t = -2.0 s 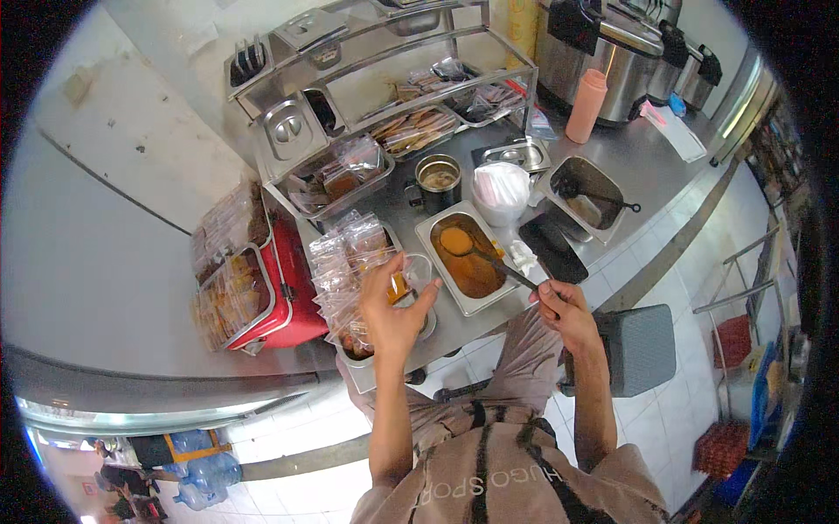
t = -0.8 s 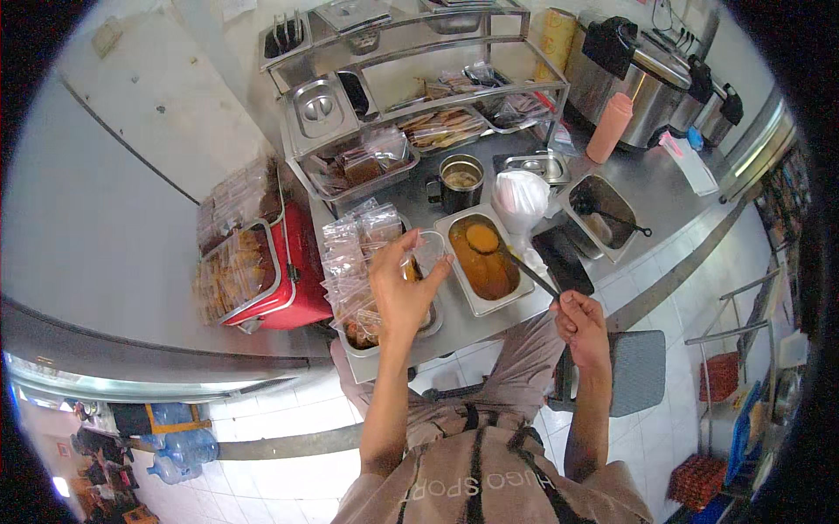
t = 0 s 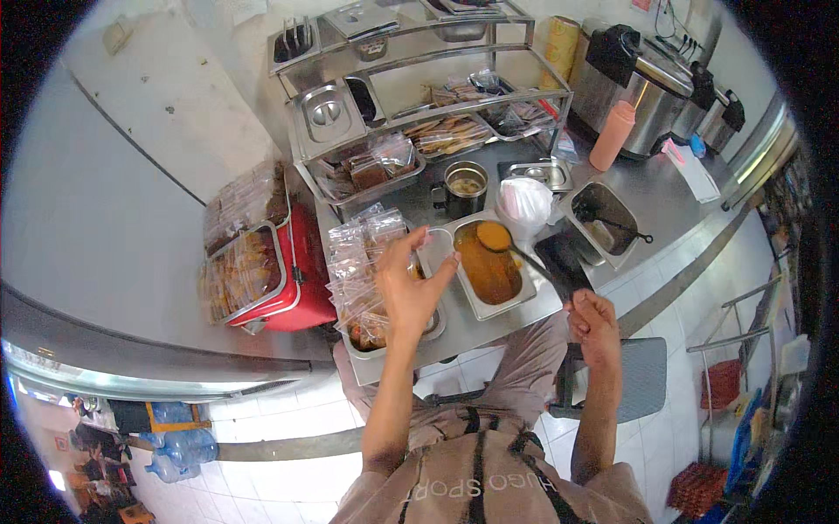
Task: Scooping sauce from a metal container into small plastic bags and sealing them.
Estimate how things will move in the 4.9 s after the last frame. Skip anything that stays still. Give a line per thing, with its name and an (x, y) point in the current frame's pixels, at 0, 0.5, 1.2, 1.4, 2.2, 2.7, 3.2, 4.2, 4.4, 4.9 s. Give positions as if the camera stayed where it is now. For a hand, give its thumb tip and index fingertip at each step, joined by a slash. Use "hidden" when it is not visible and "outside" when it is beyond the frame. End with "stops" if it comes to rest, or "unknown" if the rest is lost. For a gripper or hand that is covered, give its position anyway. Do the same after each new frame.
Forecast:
black ladle: (527, 259) (534, 228) (534, 236) (535, 236) (536, 241) (536, 247) (534, 251) (550, 224) (520, 260) (510, 277)
small clear zip bag: (435, 250) (472, 244) (472, 246) (472, 246) (475, 243) (475, 242) (475, 241) (466, 243) (439, 244) (429, 250)
left hand: (452, 257)/(424, 228) (493, 251)/(463, 224) (492, 250)/(466, 222) (493, 250)/(467, 222) (494, 250)/(466, 219) (494, 252)/(469, 220) (493, 251)/(468, 220) (480, 253)/(451, 222) (457, 257)/(429, 229) (444, 259)/(413, 230)
right hand: (579, 292)/(568, 308) (605, 262)/(592, 284) (598, 272)/(588, 290) (598, 270)/(588, 289) (594, 276)/(592, 283) (593, 286)/(595, 281) (593, 293)/(596, 285) (598, 267)/(591, 279) (563, 281)/(566, 285) (548, 292)/(553, 296)

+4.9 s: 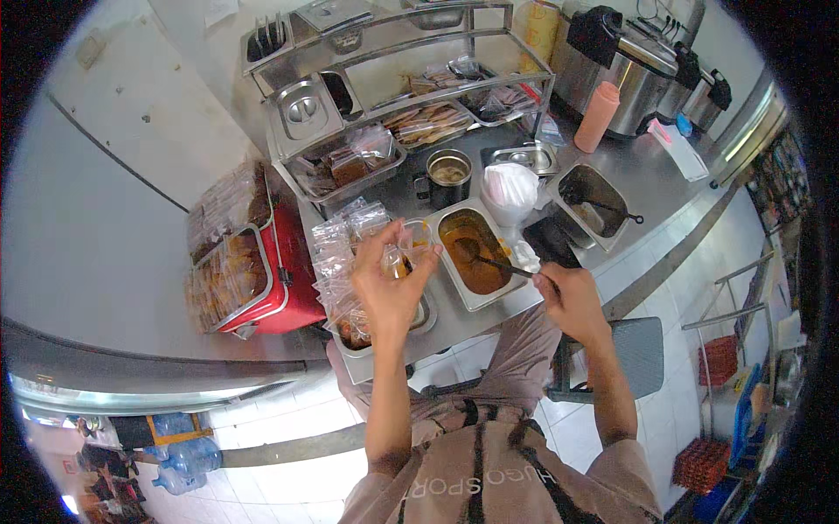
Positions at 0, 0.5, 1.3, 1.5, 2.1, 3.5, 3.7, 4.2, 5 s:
black ladle: (499, 265) (526, 235) (519, 234) (518, 233) (517, 234) hidden hidden hidden hidden
small clear zip bag: (414, 242) (425, 240) (451, 236) (452, 233) (453, 233) (456, 263) (461, 271) (458, 285) (417, 331)
left hand: (430, 251)/(397, 223) (443, 248)/(412, 222) (474, 240)/(440, 213) (474, 241)/(441, 213) (473, 239)/(443, 213) (480, 266)/(445, 229) (462, 259)/(445, 240) (456, 261)/(451, 257) (425, 319)/(428, 313)
right hand: (540, 279)/(545, 282) (584, 256)/(577, 273) (579, 264)/(583, 266) (579, 265)/(584, 264) (579, 266)/(582, 264) (461, 262)/(479, 234) (466, 261)/(473, 244) (477, 270)/(479, 260) (458, 316)/(457, 309)

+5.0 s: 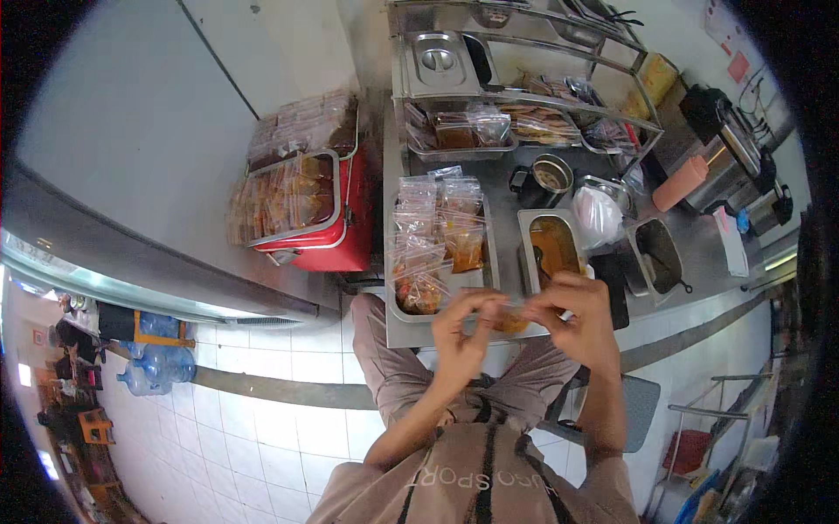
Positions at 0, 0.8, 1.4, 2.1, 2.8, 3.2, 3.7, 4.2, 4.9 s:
small clear zip bag: (511, 316) (461, 247) (466, 236) stops
small clear zip bag: hidden hidden hidden (594, 212) (576, 255) (565, 266) (558, 264) (573, 246) (557, 264)
left hand: (497, 306)/(501, 301) (350, 338)/(358, 333) (370, 332)/(377, 328) (428, 319)/(429, 312) (569, 264)/(569, 257) (563, 267)/(559, 267) (552, 269)/(549, 270) (546, 280)/(545, 271) (524, 243)/(526, 241)
right hand: (530, 314)/(534, 307) (466, 239)/(464, 233) (482, 215)/(479, 204) (592, 215)/(601, 212) (586, 270)/(602, 245) (560, 286)/(580, 264) (575, 266)/(581, 254) (585, 258)/(591, 245) (585, 276)/(591, 262)

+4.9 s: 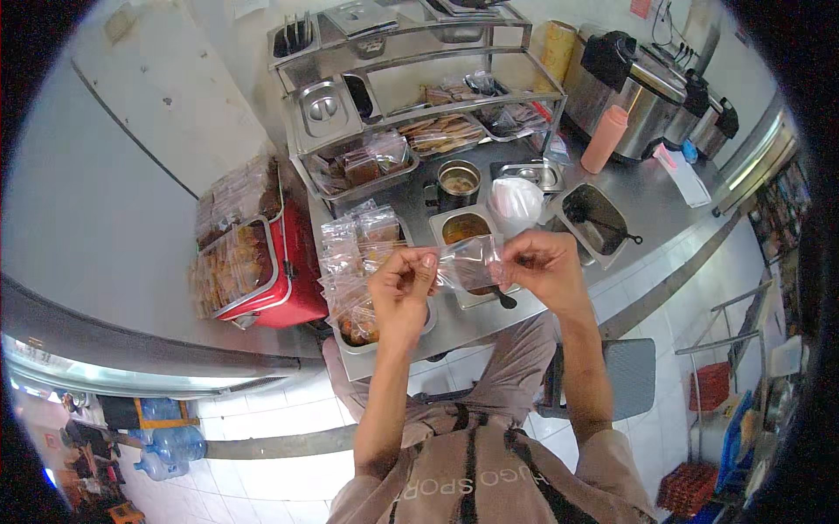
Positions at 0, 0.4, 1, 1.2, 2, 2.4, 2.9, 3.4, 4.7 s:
black ladle: (496, 290) (496, 290) (496, 290) (496, 290) (497, 268) (494, 265) (486, 261) (502, 251) (506, 259)
small clear zip bag: (468, 265) (474, 280) (477, 295) (472, 299) (408, 305) (414, 302) (415, 289) (424, 261) (418, 252)
left hand: (430, 255)/(434, 251) (461, 288)/(439, 231) (485, 317)/(479, 270) (478, 319)/(474, 273) (430, 313)/(405, 276) (435, 310)/(411, 271) (433, 298)/(408, 260) (436, 270)/(412, 236) (432, 260)/(407, 231)
right hand: (500, 266)/(502, 252) (499, 291)/(491, 262) (496, 304)/(493, 290) (499, 300)/(497, 286) (517, 289)/(528, 281) (511, 276)/(519, 283) (520, 285)/(520, 294) (538, 278)/(538, 294) (544, 289)/(545, 306)

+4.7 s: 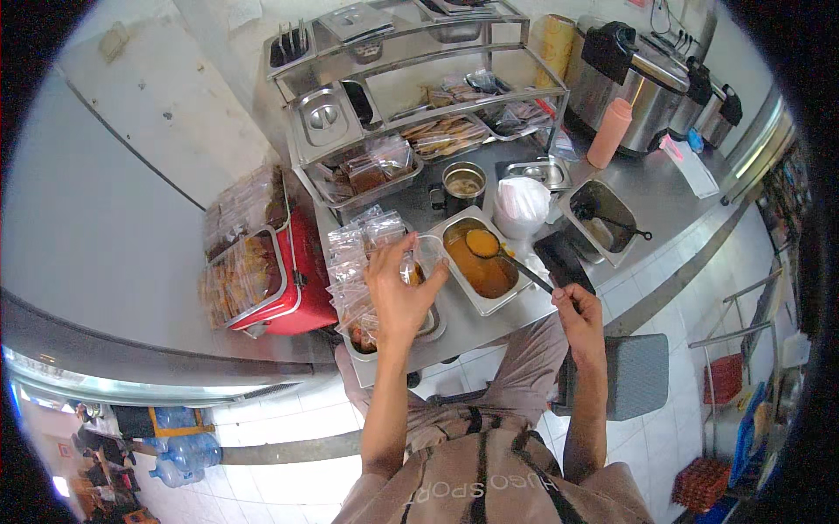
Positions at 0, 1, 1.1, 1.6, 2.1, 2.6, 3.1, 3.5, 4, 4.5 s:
black ladle: (515, 263) (532, 225) (533, 225) (533, 226) (532, 224) (531, 229) (532, 233) (533, 239) (531, 244) (539, 224)
small clear zip bag: (426, 258) (471, 245) (470, 244) (469, 244) (468, 243) (466, 242) (466, 241) (468, 239) (466, 242) (454, 240)
left hand: (440, 265)/(415, 237) (488, 251)/(463, 225) (489, 249)/(463, 225) (489, 249)/(460, 221) (486, 248)/(461, 219) (486, 249)/(460, 218) (482, 248)/(458, 217) (483, 248)/(461, 217) (481, 249)/(458, 219) (466, 250)/(444, 220)
right hand: (555, 290)/(556, 308) (589, 247)/(591, 267) (589, 250)/(591, 266) (590, 250)/(593, 263) (593, 251)/(596, 260) (590, 256)/(598, 261) (593, 263)/(601, 262) (589, 270)/(598, 267) (584, 274)/(595, 269) (584, 249)/(587, 256)

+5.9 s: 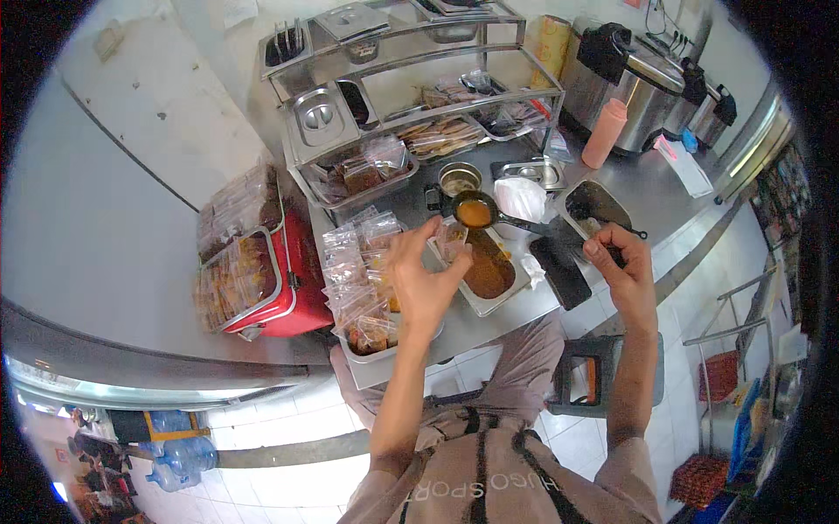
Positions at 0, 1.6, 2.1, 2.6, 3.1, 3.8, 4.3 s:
black ladle: (527, 225) (528, 226) (497, 285) hidden hidden hidden (503, 290)
small clear zip bag: (450, 242) (455, 239) (445, 244) (457, 257) (483, 269) (494, 299) (431, 323)
left hand: (459, 251)/(436, 220) (466, 248)/(444, 218) (454, 253)/(431, 223) (472, 268)/(439, 234) (468, 261)/(470, 258) (487, 295)/(487, 290) (357, 347)/(366, 334)
right hand: (586, 242)/(591, 253) (584, 252)/(593, 253) (517, 297)/(526, 278) (469, 267)/(477, 244) (490, 268)/(491, 259) (502, 297)/(509, 286) (432, 320)/(432, 311)

